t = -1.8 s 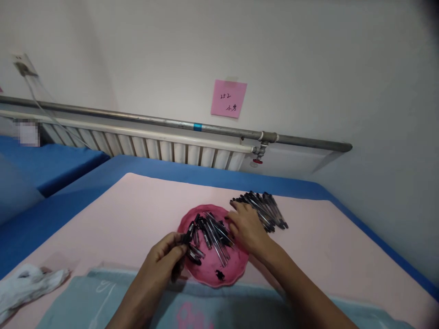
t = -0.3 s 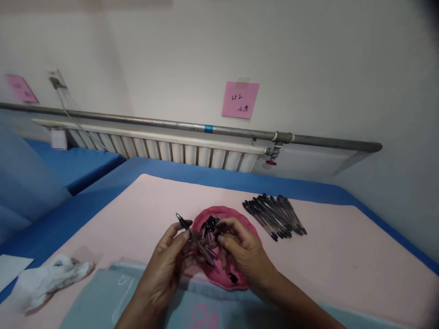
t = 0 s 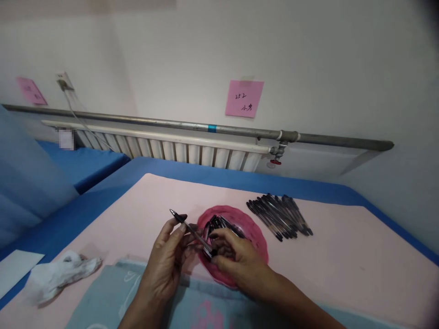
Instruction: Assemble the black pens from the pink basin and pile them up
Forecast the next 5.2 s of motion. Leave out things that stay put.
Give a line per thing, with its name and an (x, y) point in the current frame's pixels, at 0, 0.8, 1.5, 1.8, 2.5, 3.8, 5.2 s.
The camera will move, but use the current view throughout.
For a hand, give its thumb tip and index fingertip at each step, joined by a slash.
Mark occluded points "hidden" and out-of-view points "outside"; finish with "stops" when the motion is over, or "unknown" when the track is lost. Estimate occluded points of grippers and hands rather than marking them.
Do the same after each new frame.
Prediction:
black pen: (193, 234) (198, 237) (200, 238) (197, 236) (193, 236) (191, 234) (183, 237)
left hand: (189, 224)/(185, 218) (195, 227)/(193, 221) (196, 230)/(196, 221) (195, 228)/(195, 220) (200, 230)/(199, 233) (198, 229)/(198, 230) (189, 223)/(190, 224)
right hand: (217, 259)/(207, 242) (213, 264)/(201, 238) (214, 266)/(201, 239) (214, 262)/(206, 245) (216, 255)/(209, 249) (212, 251)/(215, 244) (213, 251)/(211, 255)

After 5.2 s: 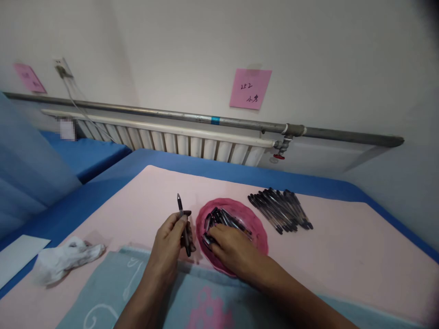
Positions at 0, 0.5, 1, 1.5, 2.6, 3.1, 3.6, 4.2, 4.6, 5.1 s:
black pen: (185, 227) (188, 229) (215, 226) (220, 229) (276, 198) (275, 207) hidden hidden hidden hidden
clear pen barrel: hidden hidden hidden hidden hidden hidden (242, 238) (217, 238) (215, 249) (214, 274)
pen ink refill: hidden hidden hidden hidden hidden hidden hidden (214, 233) (209, 233) (219, 242)
pen cap: (208, 240) (213, 231) (230, 214) (232, 220) hidden hidden hidden hidden hidden hidden
left hand: (191, 214)/(192, 214) (197, 218)/(199, 215) (210, 228)/(208, 245) (212, 234)/(213, 240) (211, 228)/(211, 226) (214, 236)/(216, 235) (212, 239)/(217, 243) (212, 229)/(213, 228) (211, 226)/(211, 236) (222, 244)/(221, 257)
right hand: (213, 241)/(211, 245) (216, 233)/(213, 235) (236, 215)/(231, 211) (229, 225)/(227, 214) (274, 194)/(268, 195) (273, 200)/(267, 201) (245, 236)/(240, 235) (226, 240)/(219, 241) (219, 238)/(215, 242) (224, 226)/(225, 223)

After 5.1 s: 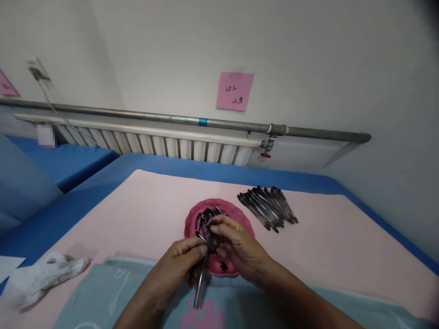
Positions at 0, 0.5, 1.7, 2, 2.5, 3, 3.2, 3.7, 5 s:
clear pen barrel: (202, 276) (188, 270) (193, 263) (192, 262) (194, 260) (197, 256) (191, 252) (176, 244) (141, 290)
pen ink refill: (207, 243) (230, 211) (224, 214) (223, 216) (225, 216) (211, 234) hidden hidden hidden
left hand: (210, 245)/(209, 258) (201, 237)/(202, 244) (204, 239)/(206, 245) (206, 240)/(207, 245) (204, 242)/(206, 244) (206, 242)/(206, 244) (201, 237)/(201, 239) (183, 228)/(184, 232) (144, 268)/(146, 269)
right hand: (211, 227)/(213, 224) (240, 196)/(246, 198) (237, 199)/(243, 200) (236, 200)/(242, 200) (238, 199)/(243, 200) (216, 221)/(219, 223) (218, 216)/(214, 216) (253, 253)/(251, 250) (289, 282)/(280, 280)

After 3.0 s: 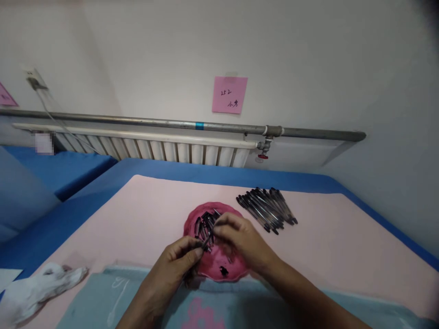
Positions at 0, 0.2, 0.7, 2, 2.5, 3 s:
clear pen barrel: (195, 261) (189, 258) (174, 250) (139, 299) (147, 285) (149, 279)
left hand: (204, 247)/(205, 249) (200, 242)/(200, 244) (181, 234)/(182, 237) (142, 276)/(145, 277) (150, 263)/(153, 264) (153, 259)/(156, 260)
right hand: (214, 225)/(218, 227) (216, 220)/(212, 220) (251, 256)/(250, 254) (289, 285)/(280, 283) (269, 269)/(270, 273) (263, 262)/(263, 264)

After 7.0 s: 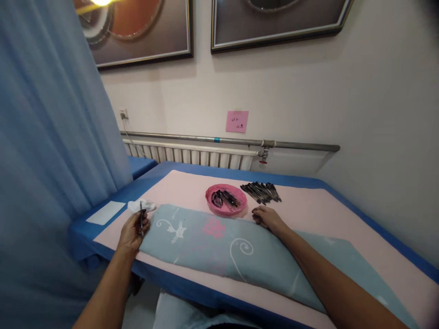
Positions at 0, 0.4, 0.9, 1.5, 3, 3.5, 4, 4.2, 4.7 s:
clear pen barrel: (141, 222) (147, 215) (203, 181) (200, 184) (196, 180) (197, 181) (207, 188) (209, 188) (211, 187)
black rubber pen grip: hidden hidden hidden hidden hidden (224, 193) (225, 174) (225, 173) (219, 179)
left hand: (142, 211)/(144, 210) (152, 203)/(152, 202) (206, 173)/(205, 176) (202, 177)/(202, 179) (197, 176)/(197, 177) (198, 176)/(198, 177) (211, 182)/(211, 184) (214, 183)/(214, 186) (216, 187)/(218, 186)
right hand: (249, 208)/(249, 207) (252, 210)/(253, 212) (253, 208)/(253, 212) (242, 188)/(239, 191) (229, 192)/(226, 196) (230, 196)/(226, 200) (227, 174)/(228, 174) (226, 172)/(228, 173) (222, 179)/(222, 179)

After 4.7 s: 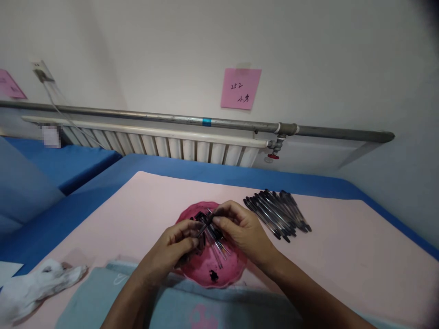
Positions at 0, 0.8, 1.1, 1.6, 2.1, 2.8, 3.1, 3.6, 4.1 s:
black rubber pen grip: (209, 220) (202, 231) (197, 233) hidden hidden hidden hidden hidden hidden
left hand: (203, 238)/(206, 229) (197, 225)/(203, 223) (199, 223)/(203, 232) (201, 225)/(200, 236) (201, 226)/(199, 235) (203, 226)/(202, 234) (204, 227)/(201, 238) (206, 229)/(205, 237) (207, 229)/(205, 237)
right hand: (215, 219)/(216, 217) (207, 228)/(211, 223) (202, 234)/(207, 228) (226, 229)/(222, 234) (222, 232)/(220, 239) (221, 215)/(216, 214) (216, 215)/(216, 212) (210, 221)/(212, 218) (207, 222)/(206, 221)

